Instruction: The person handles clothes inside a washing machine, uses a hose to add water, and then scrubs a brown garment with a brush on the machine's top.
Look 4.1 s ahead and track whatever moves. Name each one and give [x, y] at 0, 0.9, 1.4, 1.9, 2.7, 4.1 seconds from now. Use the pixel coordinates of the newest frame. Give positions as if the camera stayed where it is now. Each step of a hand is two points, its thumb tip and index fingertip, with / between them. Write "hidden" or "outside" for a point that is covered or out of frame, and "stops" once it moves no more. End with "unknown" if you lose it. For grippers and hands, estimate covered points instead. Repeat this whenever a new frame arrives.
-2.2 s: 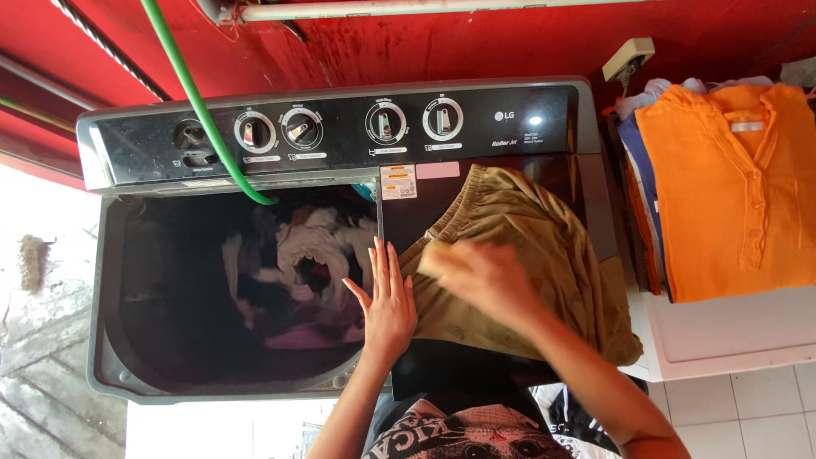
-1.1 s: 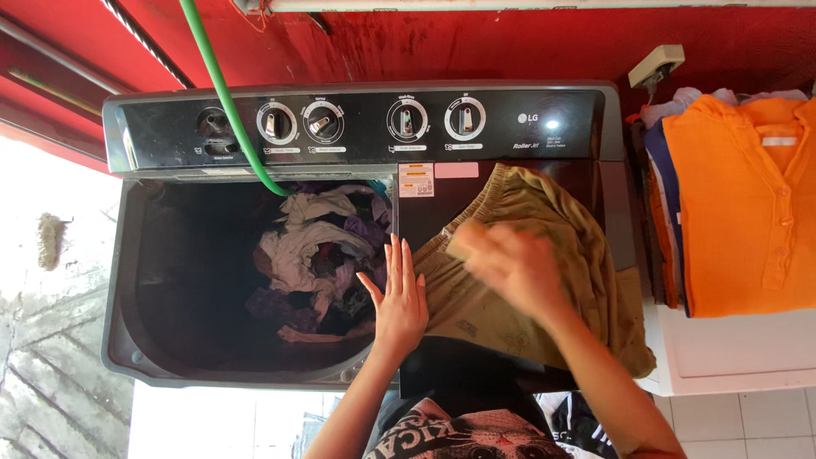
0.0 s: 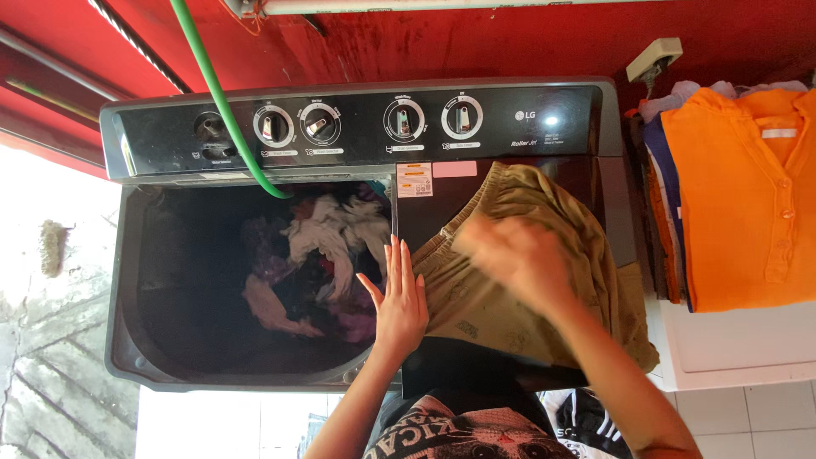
wooden scrub brush: [477, 237] [487, 216] [488, 194] [542, 183] [470, 253] [548, 195]
right hand: [480, 251]/[485, 236] [482, 243]/[489, 207] [486, 202]/[497, 202] [530, 206]/[542, 179] [471, 277]/[468, 256] [534, 214]/[544, 191]

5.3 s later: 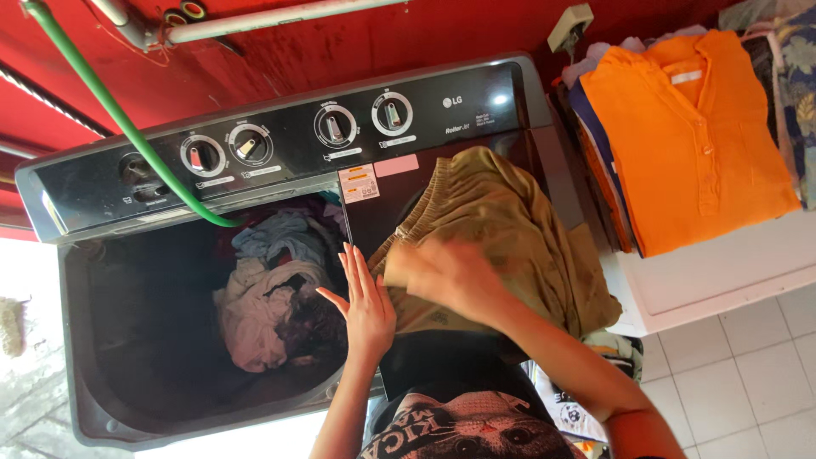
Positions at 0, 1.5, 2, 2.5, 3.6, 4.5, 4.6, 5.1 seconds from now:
olive-brown shorts: [495, 249] [490, 262] [486, 241] [542, 171] [460, 238] [473, 248] [473, 247] [484, 255]
wooden scrub brush: [407, 266] [585, 199] [578, 268] [707, 235] [533, 328] [474, 285] [461, 288] [461, 275]
left hand: [379, 280]/[352, 251] [379, 282]/[352, 252] [455, 198]/[443, 172] [416, 137]/[407, 124] [422, 301]/[413, 252] [406, 280]/[393, 243] [406, 279]/[393, 243] [416, 254]/[403, 220]
right hand: [415, 286]/[397, 267] [576, 212]/[598, 187] [557, 281]/[595, 259] [674, 247]/[727, 230] [505, 330]/[535, 313] [464, 305]/[484, 287] [460, 307]/[481, 288] [452, 292]/[462, 261]

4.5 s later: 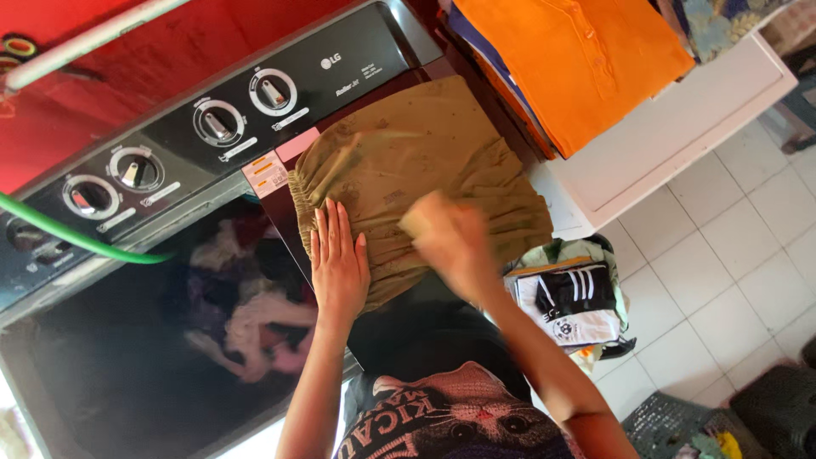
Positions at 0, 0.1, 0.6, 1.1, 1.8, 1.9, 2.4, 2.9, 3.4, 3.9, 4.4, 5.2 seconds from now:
olive-brown shorts: [414, 185] [414, 184] [427, 188] [433, 199] [420, 214] [427, 214] [423, 223] [431, 218] [445, 210] [440, 213] [428, 217] [434, 207]
wooden scrub brush: [426, 218] [415, 226] [409, 210] [401, 200] [518, 136] [467, 133] [494, 102] [419, 118] [346, 191] [372, 168] [455, 105] [392, 216]
left hand: [362, 238]/[336, 206] [361, 238]/[336, 207] [362, 211]/[337, 181] [366, 229]/[336, 202] [350, 224]/[322, 198] [352, 225]/[327, 199] [340, 234]/[306, 209] [340, 231]/[305, 208] [342, 229]/[308, 207] [341, 228]/[308, 204] [337, 229]/[305, 204] [330, 227]/[301, 201]
right hand: [424, 241]/[435, 216] [421, 244]/[434, 218] [407, 231]/[403, 196] [406, 214]/[413, 195] [503, 137]/[520, 103] [457, 159]/[470, 119] [477, 109]/[486, 77] [411, 134]/[420, 117] [352, 211]/[340, 183] [379, 193]/[365, 158] [445, 129]/[452, 97] [403, 230]/[396, 211]

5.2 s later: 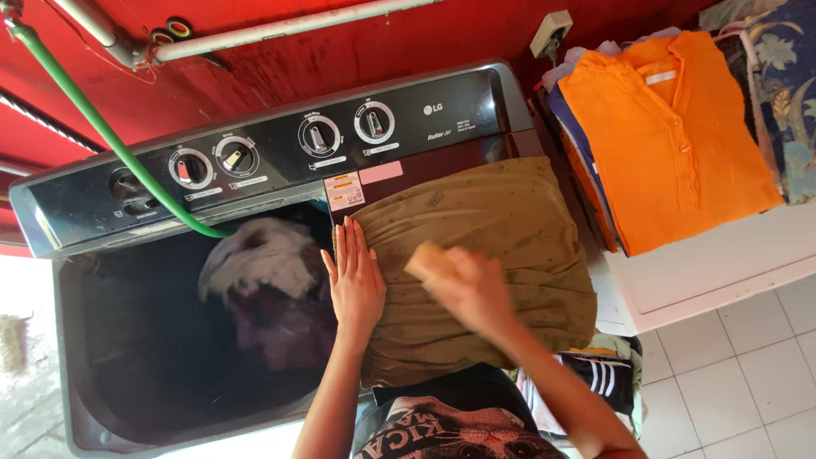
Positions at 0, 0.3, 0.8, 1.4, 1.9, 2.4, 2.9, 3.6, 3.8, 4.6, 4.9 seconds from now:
wooden scrub brush: [431, 265] [557, 215] [575, 214] [555, 209] [463, 225] [416, 255] [438, 239] [438, 242] [552, 198] [414, 243] [550, 177]
right hand: [437, 281]/[436, 262] [541, 216]/[552, 205] [560, 210]/[571, 205] [529, 214]/[544, 203] [462, 254]/[465, 248] [414, 276]/[411, 259] [433, 260]/[439, 238] [439, 266]/[437, 250] [529, 203]/[540, 195] [430, 252]/[432, 232] [528, 179]/[538, 163]

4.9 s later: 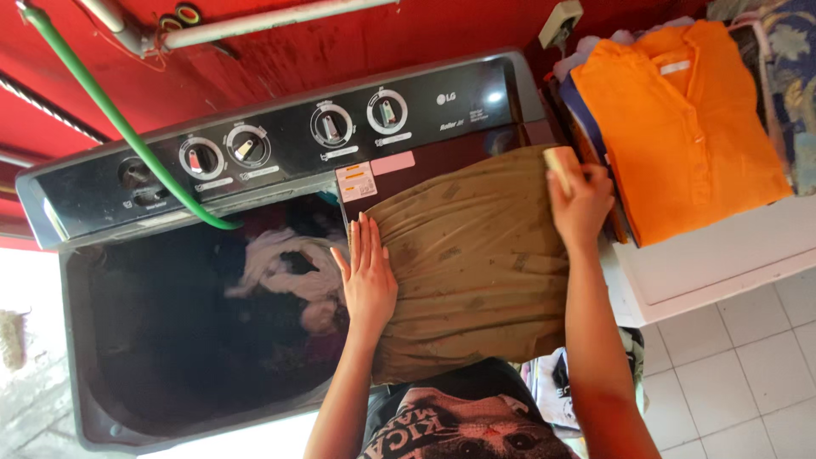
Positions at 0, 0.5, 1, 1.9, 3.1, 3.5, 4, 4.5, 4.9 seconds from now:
wooden scrub brush: [564, 170] [474, 184] [431, 239] [544, 198] [500, 229] [562, 208] [516, 217] [462, 251] [557, 215]
right hand: [540, 172]/[552, 155] [467, 206]/[473, 194] [437, 250]/[434, 237] [525, 221]/[538, 197] [490, 254]/[506, 230] [541, 214]/[558, 185] [505, 240]/[516, 220] [465, 275]/[460, 252] [546, 223]/[563, 195]

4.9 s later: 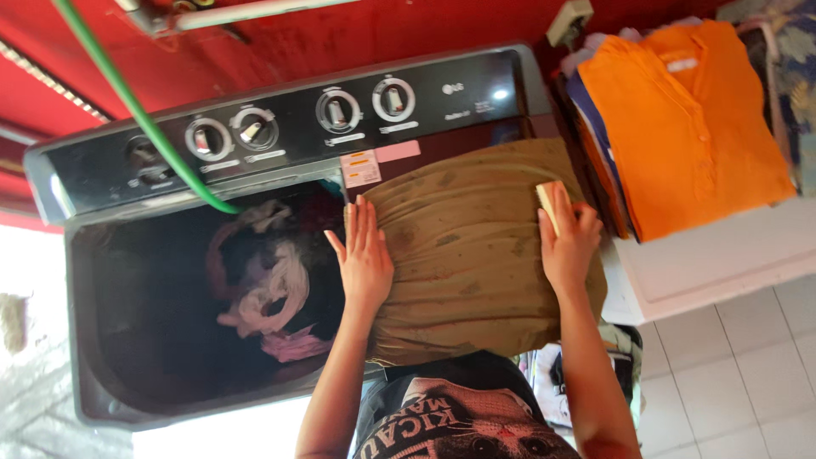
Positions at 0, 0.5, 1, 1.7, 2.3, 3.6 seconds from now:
olive-brown shorts: [472, 252] [479, 249] [482, 249] [479, 249] [473, 246] [478, 221]
wooden scrub brush: [555, 207] [481, 238] [443, 258] [502, 228] [538, 225] [432, 288]
left hand: [381, 236]/[369, 204] [377, 235]/[368, 201] [377, 236]/[369, 202] [378, 233]/[369, 200] [376, 233]/[367, 200] [392, 239]/[387, 207]
right hand: [543, 214]/[561, 186] [480, 261]/[492, 246] [447, 276]/[452, 258] [490, 251]/[506, 237] [518, 247]/[534, 232] [437, 300]/[439, 289]

